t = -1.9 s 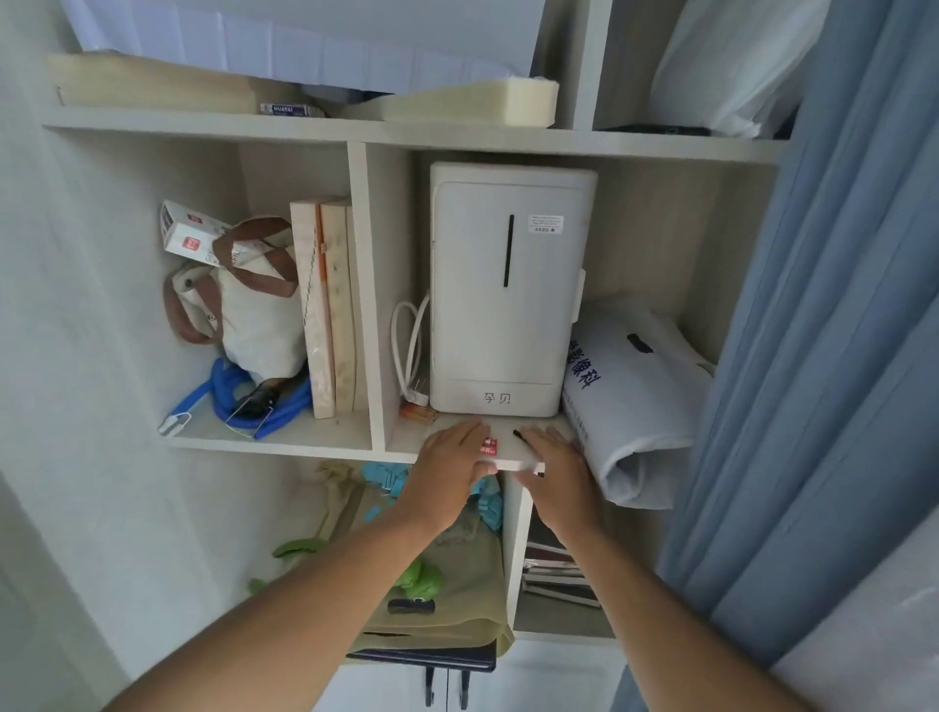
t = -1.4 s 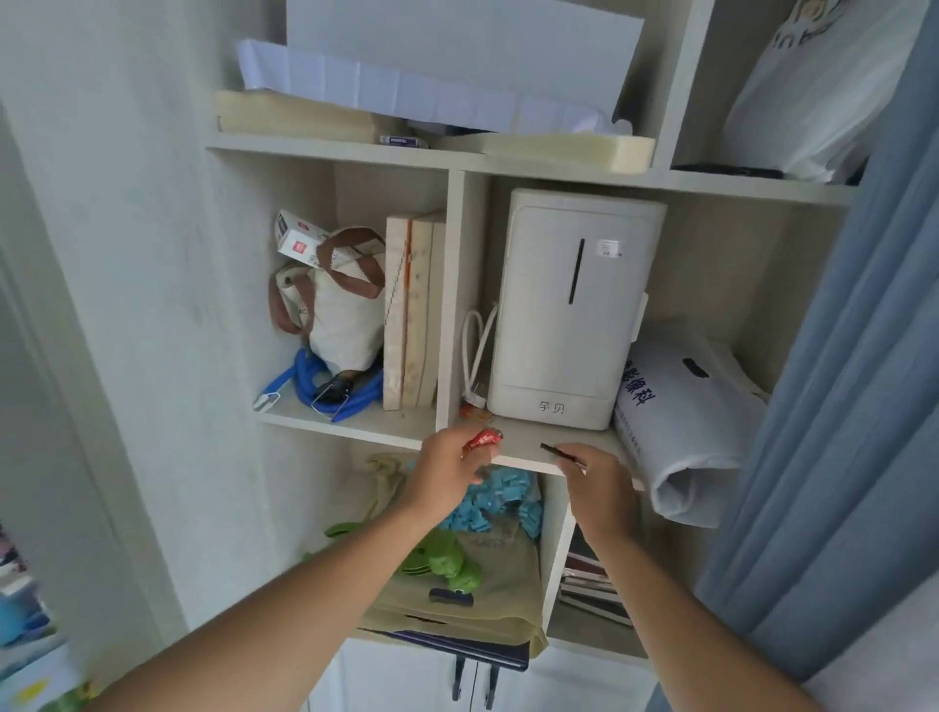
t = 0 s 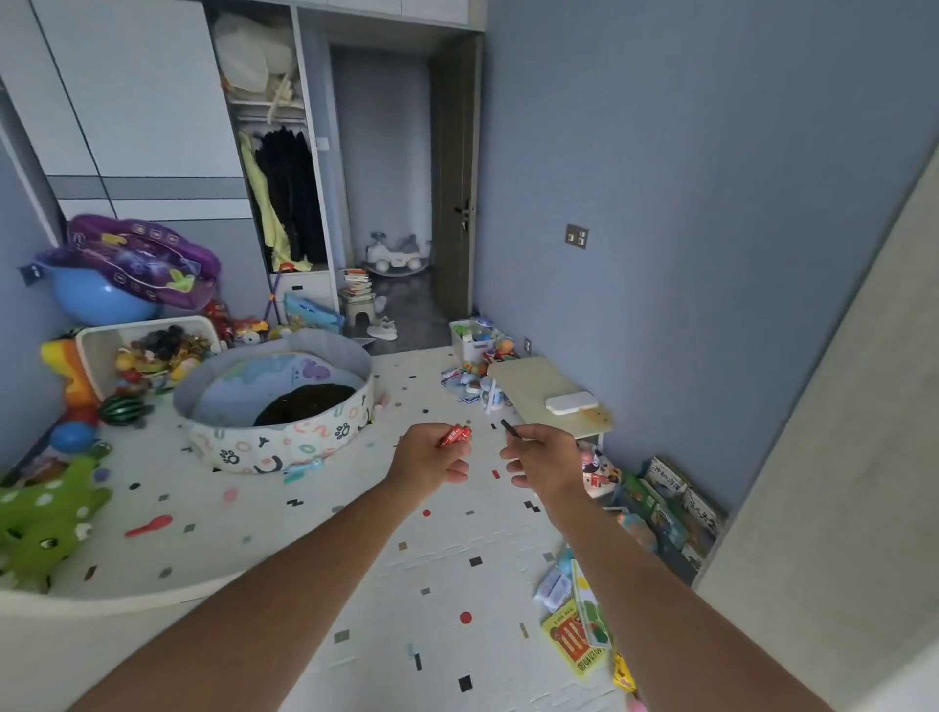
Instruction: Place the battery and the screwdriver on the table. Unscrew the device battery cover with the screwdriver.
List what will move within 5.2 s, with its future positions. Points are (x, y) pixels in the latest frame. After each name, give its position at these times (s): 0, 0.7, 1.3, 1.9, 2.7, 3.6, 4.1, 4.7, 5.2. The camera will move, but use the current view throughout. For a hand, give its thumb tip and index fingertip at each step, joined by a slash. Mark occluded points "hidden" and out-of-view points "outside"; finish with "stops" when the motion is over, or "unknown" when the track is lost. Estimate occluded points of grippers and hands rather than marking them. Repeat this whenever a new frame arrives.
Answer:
red battery: (458, 432) (474, 343) (509, 330) (536, 341) (551, 383) (552, 396) stops
red battery: (456, 439) (473, 347) (508, 332) (534, 341) (549, 383) (549, 396) stops
small black screwdriver: (511, 430) (496, 344) (523, 330) (547, 342) (567, 407) (570, 419) (570, 418) (585, 391) (582, 395)
left hand: (463, 444)/(468, 443) (476, 349)/(478, 351) (511, 335)/(513, 335) (537, 344)/(538, 347) (551, 385)/(553, 387) (548, 400)/(555, 397) (549, 401)/(556, 397) (581, 380)/(586, 380) (586, 390)/(589, 389)
right hand: (511, 441)/(505, 439) (495, 350)/(492, 349) (523, 336)/(522, 333) (545, 346)/(547, 345) (565, 408)/(565, 410) (567, 420)/(567, 421) (569, 419)/(568, 419) (585, 391)/(584, 390) (584, 396)/(582, 394)

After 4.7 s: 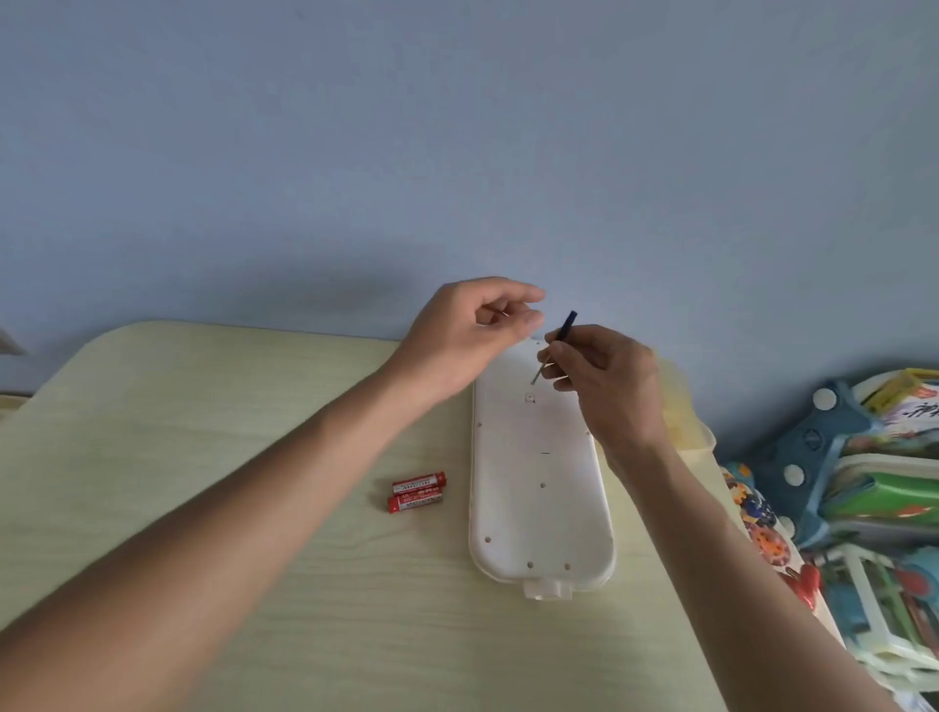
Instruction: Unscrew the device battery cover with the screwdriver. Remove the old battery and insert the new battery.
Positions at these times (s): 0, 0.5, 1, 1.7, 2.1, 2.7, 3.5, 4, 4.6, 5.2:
small black screwdriver: (555, 346) (543, 370) (543, 368) (535, 373) (538, 380) (535, 382) (562, 399) (566, 393) (645, 471) (648, 544)
white battery cover: (534, 429) (534, 429) (534, 429) (534, 429) (534, 429) (534, 429) (541, 414) (535, 416) (454, 403) (399, 448)
left hand: (535, 318)/(539, 299) (551, 339)/(560, 327) (552, 338)/(565, 328) (559, 340)/(550, 336) (566, 345)/(570, 344) (573, 357)/(554, 349) (554, 423)/(529, 397) (541, 420)/(532, 387) (457, 381)/(456, 364) (410, 418)/(409, 403)
right hand: (561, 348)/(549, 344) (555, 368)/(538, 366) (561, 363)/(542, 360) (546, 359)/(536, 369) (536, 365)/(527, 368) (536, 367)/(528, 373) (558, 395)/(547, 410) (566, 389)/(553, 398) (643, 464)/(631, 461) (637, 518)/(645, 486)

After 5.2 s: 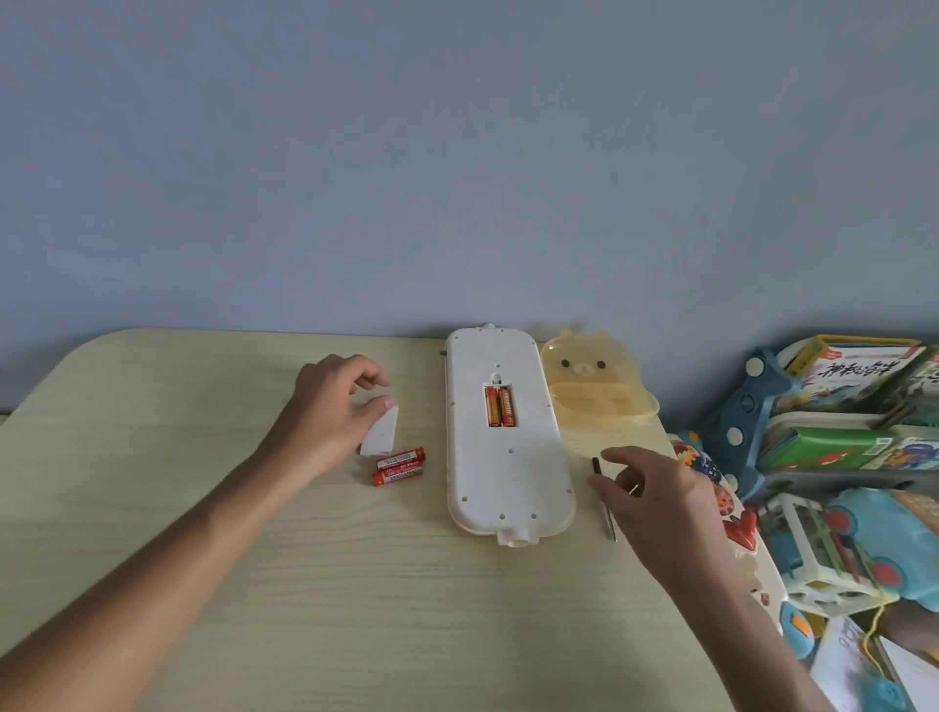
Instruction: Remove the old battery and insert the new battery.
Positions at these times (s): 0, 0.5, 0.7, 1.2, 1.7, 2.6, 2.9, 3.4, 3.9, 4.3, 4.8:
orange and gold battery: (493, 407) (493, 407) (492, 408) (491, 408) (500, 394) (577, 410) (582, 417) (576, 413) hidden hidden hidden
orange and gold battery: (508, 407) (505, 405) (506, 406) (510, 397) (517, 378) (599, 412) (597, 414) (600, 415) hidden hidden hidden
yellow bear-face plastic box: (594, 383) (594, 383) (594, 383) (594, 383) (594, 383) (594, 383) (594, 383) (617, 383) (626, 391) (619, 389) (615, 389)
left hand: (389, 402)/(387, 389) (482, 385)/(486, 373) (483, 384)/(489, 378) (483, 395)/(489, 379) (511, 392)/(498, 372) (597, 394)/(586, 383) (592, 403)/(580, 377) (593, 444)/(565, 316) (604, 421)/(599, 380) (607, 406)/(588, 360) (515, 371)/(517, 356)
right hand: (592, 473)/(599, 447) (502, 417)/(495, 393) (510, 415)/(497, 395) (521, 395)/(491, 391) (517, 384)/(510, 376) (590, 403)/(592, 394) (593, 411)/(595, 389) (604, 441)/(658, 351) (618, 427)/(651, 378) (622, 397)/(645, 365) (582, 392)/(595, 359)

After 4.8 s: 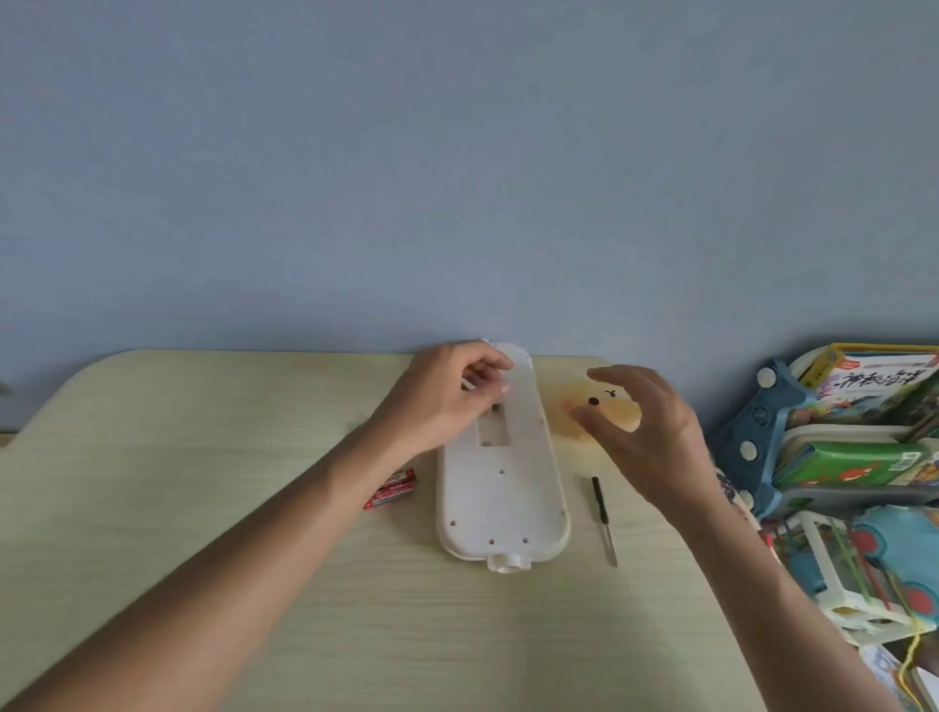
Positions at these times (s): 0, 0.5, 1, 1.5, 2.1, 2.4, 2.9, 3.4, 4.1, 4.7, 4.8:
red battery: (396, 479) (358, 457) (366, 446) (476, 411) (482, 429) (484, 429) (483, 425) (481, 422) (481, 432) stops
red battery: (390, 493) (369, 497) (373, 498) (498, 400) (500, 414) (502, 425) (496, 423) (496, 421) (496, 432) stops
white battery cover: (365, 440) (365, 440) (365, 440) (365, 440) (365, 440) (365, 440) (365, 440) (365, 440) (364, 443) (496, 398) (494, 406)
left hand: (506, 388)/(508, 373) (384, 468)/(403, 468) (388, 466)/(397, 465) (483, 393)/(480, 386) (491, 406)/(485, 402) (484, 414)/(489, 404) (481, 418)/(481, 376) (485, 427)/(479, 375) (385, 452)/(382, 408) (506, 397)/(506, 372) (507, 403)/(508, 379)
right hand: (575, 410)/(590, 375) (385, 507)/(384, 493) (381, 497)/(376, 491) (503, 409)/(504, 388) (513, 425)/(501, 412) (516, 432)/(502, 426) (501, 436)/(505, 396) (496, 431)/(504, 378) (481, 466)/(504, 376) (477, 466)/(480, 376) (477, 464)/(481, 374)

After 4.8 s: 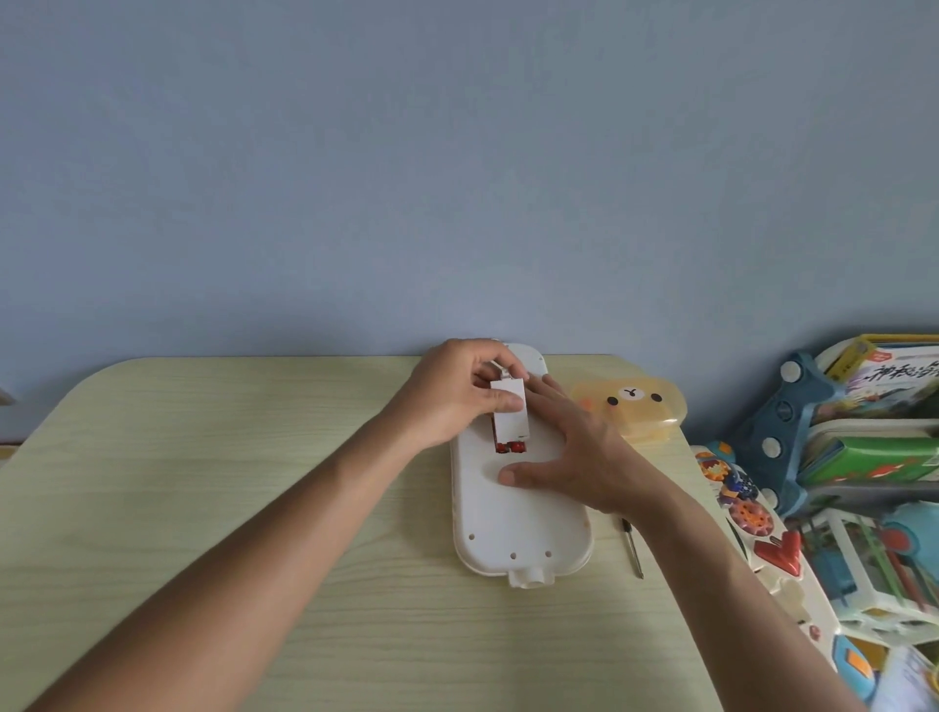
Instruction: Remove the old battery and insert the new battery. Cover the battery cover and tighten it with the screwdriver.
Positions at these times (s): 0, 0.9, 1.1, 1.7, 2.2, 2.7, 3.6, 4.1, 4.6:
small black screwdriver: (632, 546) (632, 546) (632, 546) (632, 546) (632, 546) (631, 536) (511, 366) (508, 372) (502, 374)
white battery cover: (509, 410) (510, 422) (509, 422) (507, 425) (502, 424) (510, 437) stops
left hand: (522, 406)/(523, 381) (523, 422)/(526, 395) (524, 424)/(527, 396) (522, 433)/(514, 400) (519, 436)/(514, 394) (536, 461)/(491, 370) (539, 472)/(496, 375) (537, 470)/(493, 372) (534, 354)/(518, 351)
right hand: (493, 472)/(494, 376) (496, 474)/(489, 406) (497, 472)/(495, 388) (498, 473)/(529, 363) (498, 473)/(524, 365) (607, 490)/(642, 500) (536, 355)/(521, 352) (533, 362)/(520, 358) (510, 369)/(510, 369)

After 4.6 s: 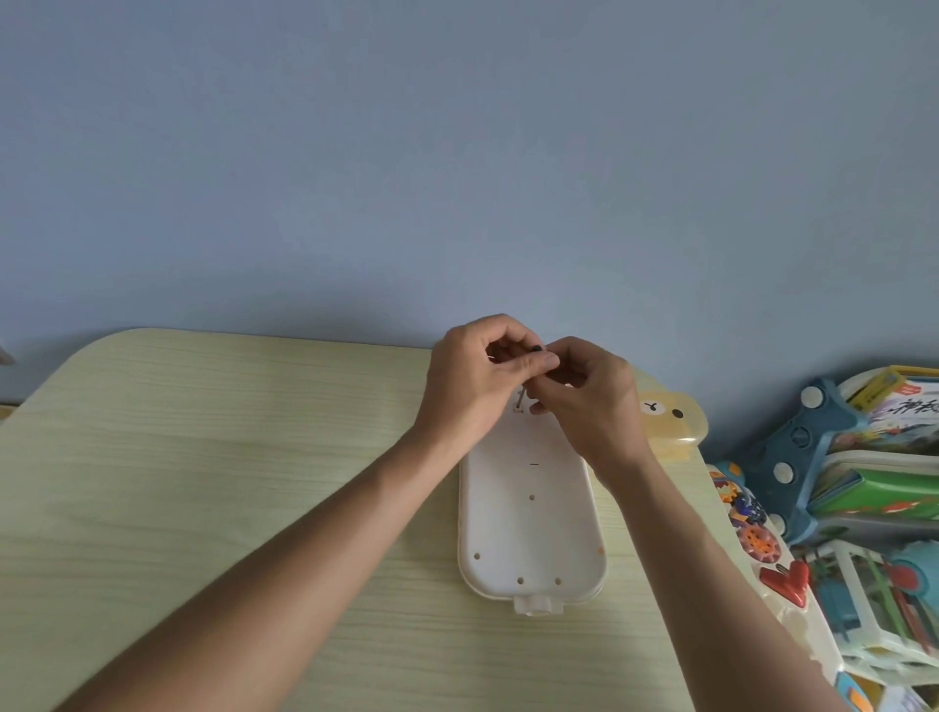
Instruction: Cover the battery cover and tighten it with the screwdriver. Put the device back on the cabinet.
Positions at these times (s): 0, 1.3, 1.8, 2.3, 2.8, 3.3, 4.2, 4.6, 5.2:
small black screwdriver: (528, 377) (527, 389) (535, 386) (749, 401) (738, 421) outside hidden hidden hidden
yellow bear-face plastic box: (666, 420) (666, 420) (666, 420) (666, 420) (686, 412) hidden hidden hidden hidden
left hand: (557, 358)/(540, 354) (548, 353)/(551, 348) (550, 359)/(559, 332) (653, 436)/(615, 353) (640, 448)/(622, 376) outside unknown
right hand: (529, 371)/(529, 371) (519, 374)/(509, 373) (531, 374)/(522, 375) (696, 392)/(706, 375) (668, 431)/(690, 388) outside unknown

